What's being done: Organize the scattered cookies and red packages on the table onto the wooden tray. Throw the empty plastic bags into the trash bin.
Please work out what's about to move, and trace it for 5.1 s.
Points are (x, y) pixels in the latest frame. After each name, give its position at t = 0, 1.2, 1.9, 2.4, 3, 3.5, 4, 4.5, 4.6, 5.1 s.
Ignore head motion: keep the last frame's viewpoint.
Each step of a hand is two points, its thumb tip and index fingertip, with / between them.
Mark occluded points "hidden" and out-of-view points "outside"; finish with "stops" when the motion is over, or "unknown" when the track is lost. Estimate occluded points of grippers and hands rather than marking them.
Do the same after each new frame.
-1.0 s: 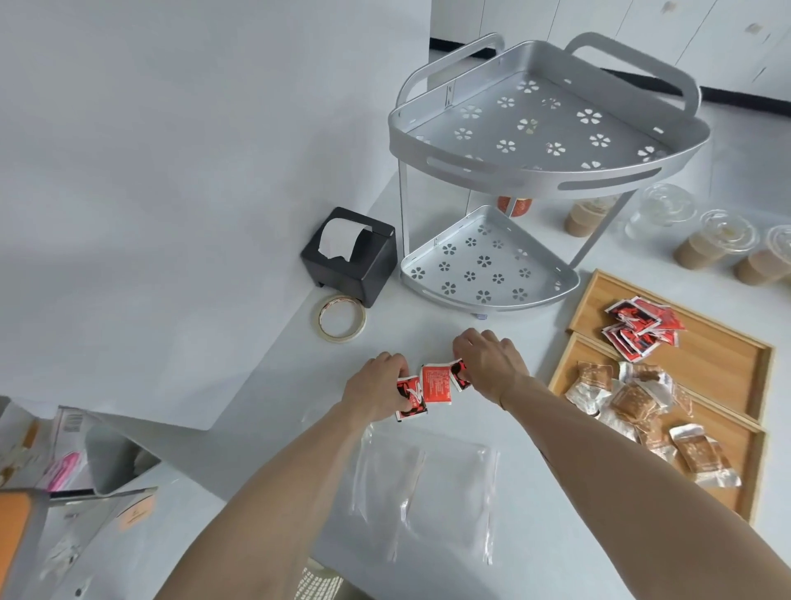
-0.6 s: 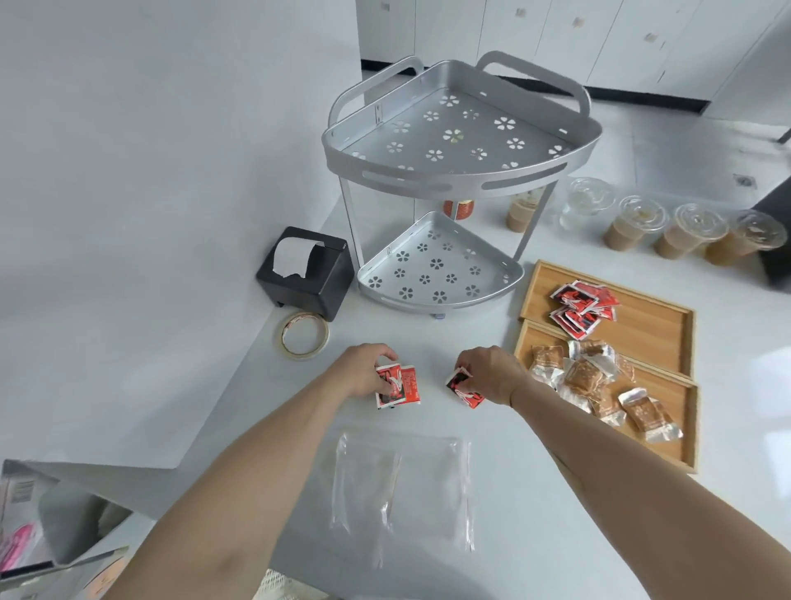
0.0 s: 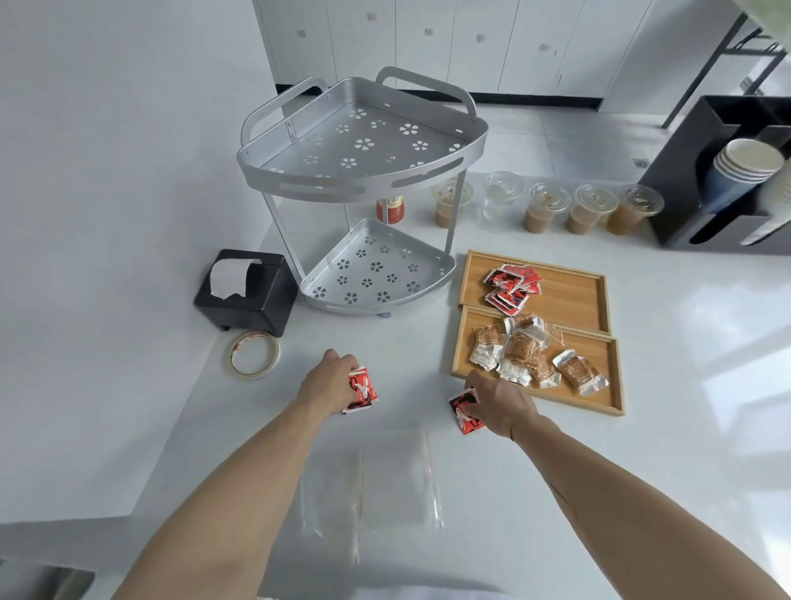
bunch of red packets: (360, 390) (489, 343) (529, 292) (539, 299) stops
red and black packet: (467, 412) (607, 367) (594, 317) (572, 310) (575, 310) stops
narrow clear plastic bag: (331, 500) (331, 500) (331, 500) (331, 500) (331, 500) (331, 500) (331, 500) (331, 500) (331, 500) (309, 513)
left hand: (351, 390)/(353, 369) (487, 347)/(494, 323) (524, 289)/(531, 282) (534, 291)/(542, 282) (545, 300)/(539, 273) (515, 322)/(503, 307) (394, 378)/(381, 360) (285, 478)/(286, 433) (277, 490)/(277, 441) (276, 478)/(284, 448)
right hand: (466, 403)/(471, 387) (617, 364)/(609, 357) (606, 308)/(596, 302) (586, 299)/(577, 297) (586, 298)/(585, 292) (583, 319)/(580, 308) (496, 357)/(490, 343) (409, 425)/(401, 391) (398, 443)/(390, 402) (390, 450)/(380, 430)

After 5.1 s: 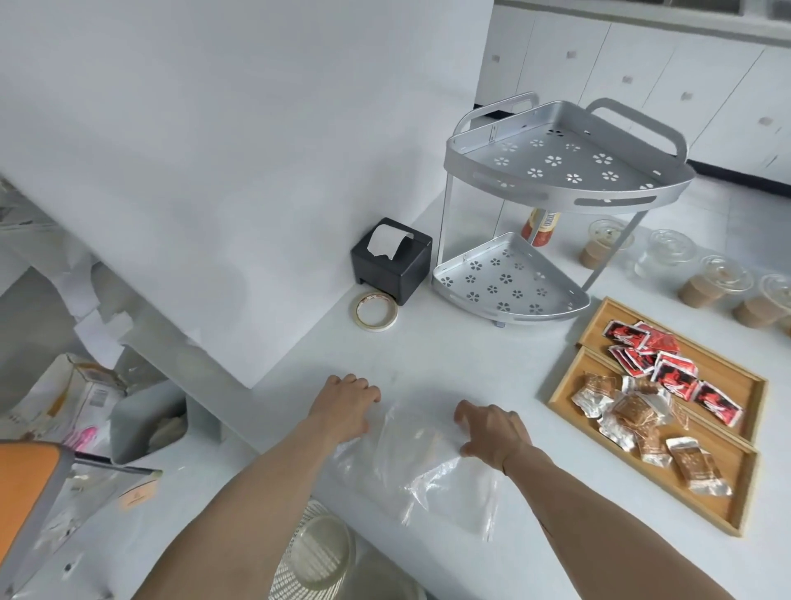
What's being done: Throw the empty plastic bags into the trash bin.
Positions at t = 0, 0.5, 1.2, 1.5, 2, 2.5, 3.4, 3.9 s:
narrow clear plastic bag: (377, 458) (363, 441) (249, 502) (181, 542) outside outside (308, 578) (316, 558)
wide clear plastic bag: (455, 480) (467, 451) (368, 474) (271, 535) outside outside (323, 554) (324, 541)
left hand: (362, 415)/(374, 396) (338, 437)/(341, 441) (207, 543)/(200, 548) outside outside outside (283, 597)/(283, 594) (296, 571)/(294, 567)
right hand: (465, 442)/(460, 421) (484, 419)/(478, 423) (380, 443)/(370, 436) (297, 495)/(296, 495) outside/(238, 596) (275, 578)/(277, 576) (330, 548)/(327, 537) (331, 539)/(330, 531)

